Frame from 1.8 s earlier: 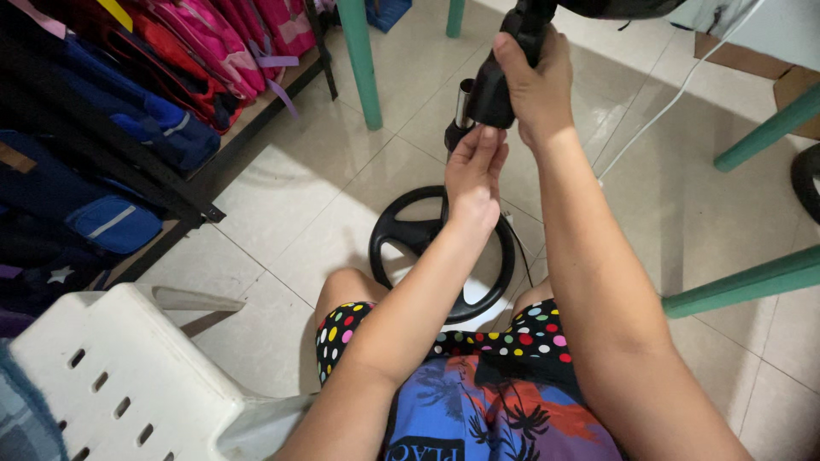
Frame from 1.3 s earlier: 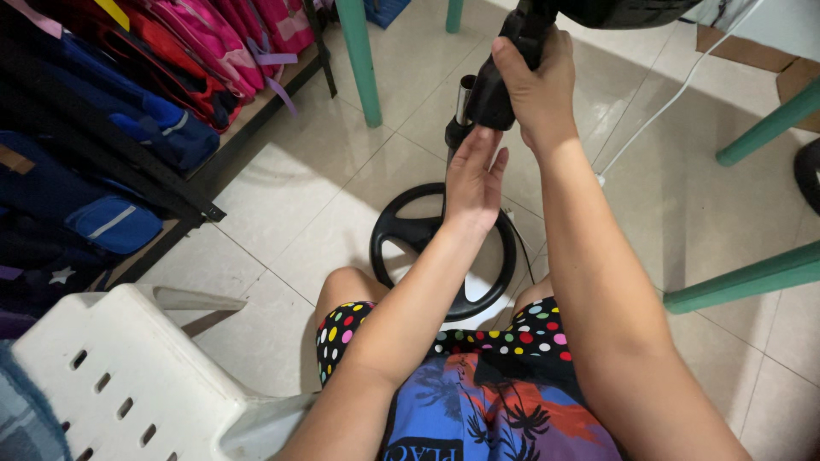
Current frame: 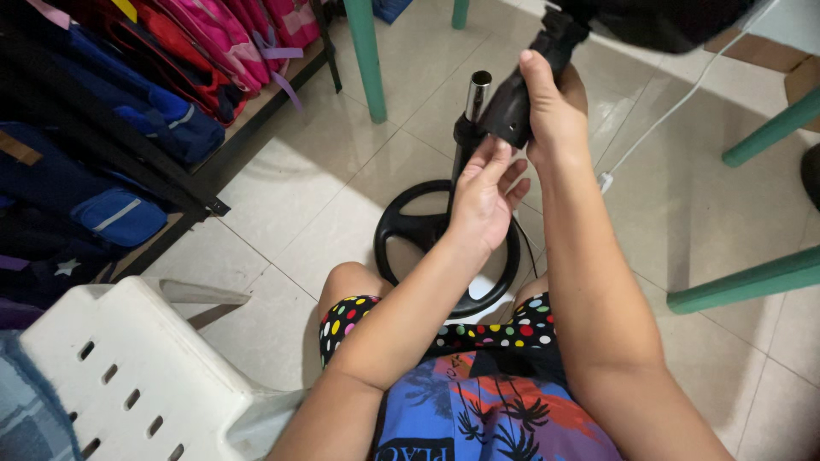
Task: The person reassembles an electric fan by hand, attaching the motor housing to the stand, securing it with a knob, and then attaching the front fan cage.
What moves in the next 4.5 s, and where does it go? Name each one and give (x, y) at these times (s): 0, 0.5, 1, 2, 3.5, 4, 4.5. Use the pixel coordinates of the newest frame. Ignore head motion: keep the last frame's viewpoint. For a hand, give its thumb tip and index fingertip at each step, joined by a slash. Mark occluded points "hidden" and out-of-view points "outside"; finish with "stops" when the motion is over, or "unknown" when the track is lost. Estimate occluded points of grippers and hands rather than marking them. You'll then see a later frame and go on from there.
black fan motor housing: (609, 19) (609, 28) (643, 62) (628, 161) (564, 166) (551, 181) (548, 181)
black screw knob: hidden hidden hidden hidden (628, 136) (602, 112) (592, 111)
left hand: (501, 147)/(502, 139) (498, 156)/(496, 154) (472, 150)/(477, 143) (530, 108)/(527, 91) (574, 96)/(564, 69) (568, 108)/(566, 79) (565, 112)/(563, 88)
right hand: (531, 55)/(530, 58) (521, 69)/(526, 69) (533, 73)/(519, 83) (602, 94)/(559, 86) (604, 141)/(614, 122) (590, 126)/(614, 98) (584, 120)/(603, 92)

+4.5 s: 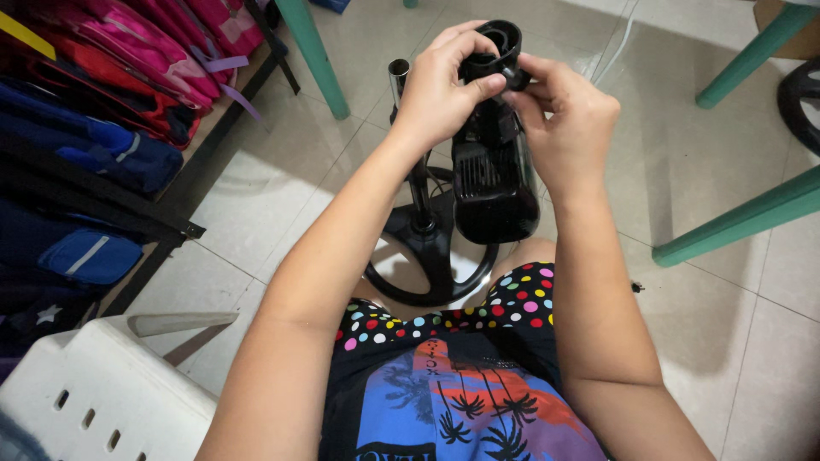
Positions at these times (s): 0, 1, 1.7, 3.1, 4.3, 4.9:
black fan motor housing: (493, 156) (490, 156) (486, 155) (486, 154) (484, 154) (488, 99)
black screw knob: (516, 78) (505, 82) (502, 84) (492, 83) (483, 75) (437, 85)
left hand: (497, 83)/(489, 58) (496, 84)/(486, 61) (494, 86)/(484, 64) (494, 83)/(481, 61) (489, 79)/(475, 59) (421, 49)/(401, 35)
right hand: (512, 89)/(523, 57) (499, 84)/(521, 86) (504, 96)/(526, 77) (495, 90)/(515, 73) (497, 69)/(503, 97) (476, 109)/(412, 138)

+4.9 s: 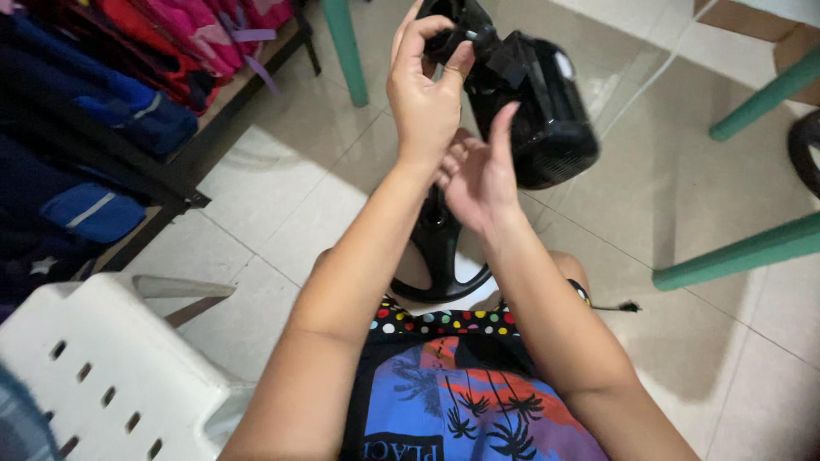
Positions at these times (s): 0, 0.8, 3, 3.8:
black fan motor housing: (528, 105) (578, 60) hidden (464, 17)
black screw knob: (485, 86) (399, 102) stops
left hand: (469, 46)/(451, 29) (445, 98)/(424, 83) (431, 97)/(436, 66) (459, 99)/(423, 33)
right hand: (514, 113)/(444, 133) (495, 48)/(488, 48) unknown

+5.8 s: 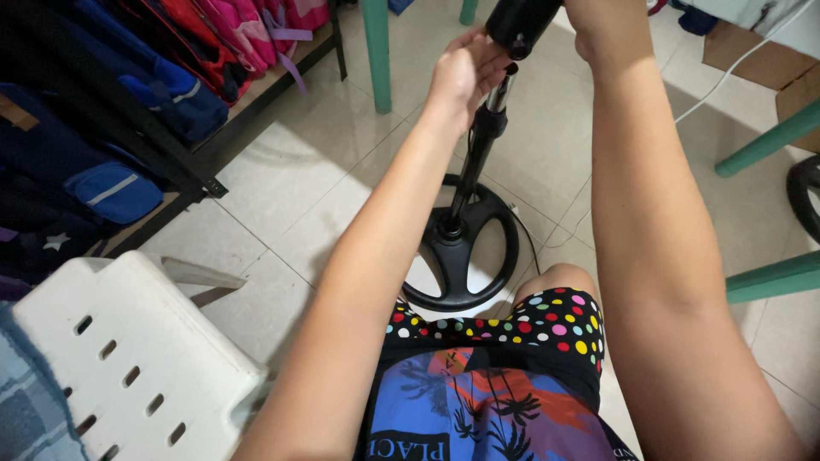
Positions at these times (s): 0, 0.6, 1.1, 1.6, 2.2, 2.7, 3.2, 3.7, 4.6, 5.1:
black fan motor housing: hidden (514, 32) (503, 41) (554, 20) (555, 16) (555, 22) (561, 27) stops
black screw knob: (520, 45) (520, 45) (520, 45) hidden hidden (521, 46) (520, 65) (517, 63) (508, 63) (512, 58)
left hand: (482, 43)/(485, 27) (486, 58)/(484, 52) (478, 66)/(473, 46) (494, 52)/(489, 9) (488, 54)/(487, 15) (488, 52)/(485, 14) (481, 74)/(493, 18) (506, 62)/(492, 22) stops

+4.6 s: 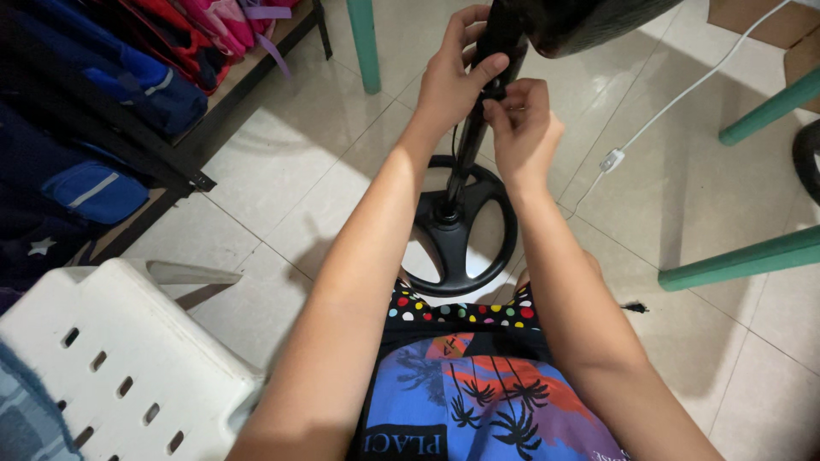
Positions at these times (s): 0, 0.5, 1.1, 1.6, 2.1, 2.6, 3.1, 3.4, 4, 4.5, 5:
black fan motor housing: (564, 23) (562, 22) (551, 24) (547, 24) (558, 24) (557, 27) (563, 25) (561, 29) (553, 23) (546, 23) (546, 23)
black screw knob: (495, 91) (500, 85) (493, 89) (493, 85) (495, 88) (498, 88) (498, 86) (489, 86) (488, 85) (476, 85) (480, 91)
left hand: (504, 60)/(485, 12) (503, 61)/(482, 10) (498, 59)/(482, 11) (498, 58)/(480, 10) (500, 59)/(482, 10) (495, 57)/(479, 8) (494, 58)/(480, 12) (495, 57)/(486, 10) (484, 53)/(469, 13) (468, 72)/(455, 85) (473, 80)/(464, 79)
right hand: (490, 102)/(512, 90) (504, 77)/(496, 110) (488, 93)/(505, 87) (502, 75)/(502, 96) (487, 92)/(508, 91) (512, 77)/(486, 102) (494, 82)/(509, 86) (498, 77)/(495, 99) (501, 85)/(477, 94) (490, 82)/(477, 107) (482, 95)/(493, 81)

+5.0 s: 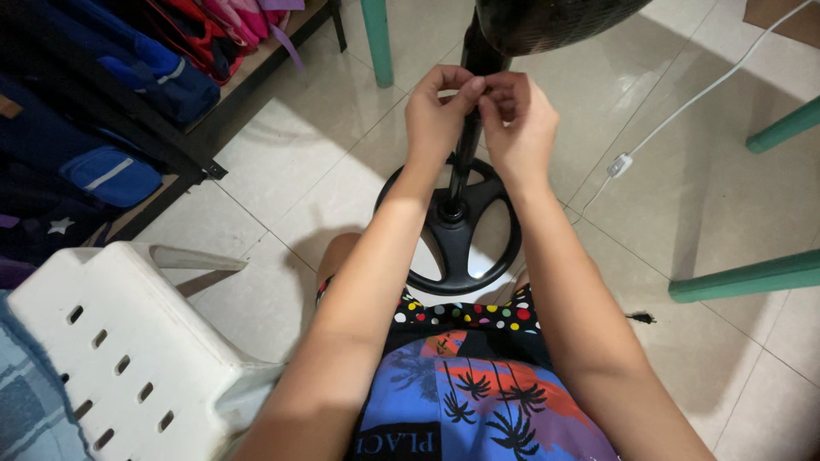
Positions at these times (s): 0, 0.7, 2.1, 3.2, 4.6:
black fan motor housing: (541, 23) (541, 23) (550, 27) (642, 27) (645, 32)
black screw knob: (484, 90) (494, 84) (498, 90) (555, 97) (568, 104)
fan stand with round base: (454, 206) (454, 206) (455, 206) (473, 209) (476, 204)
left hand: (478, 79)/(469, 78) (485, 74)/(472, 81) (497, 120)/(478, 78) (540, 82)/(533, 36) (562, 84)/(552, 37)
right hand: (486, 94)/(497, 80) (489, 93)/(509, 81) (486, 93)/(510, 82) (551, 98)/(558, 106) (582, 91)/(569, 115)

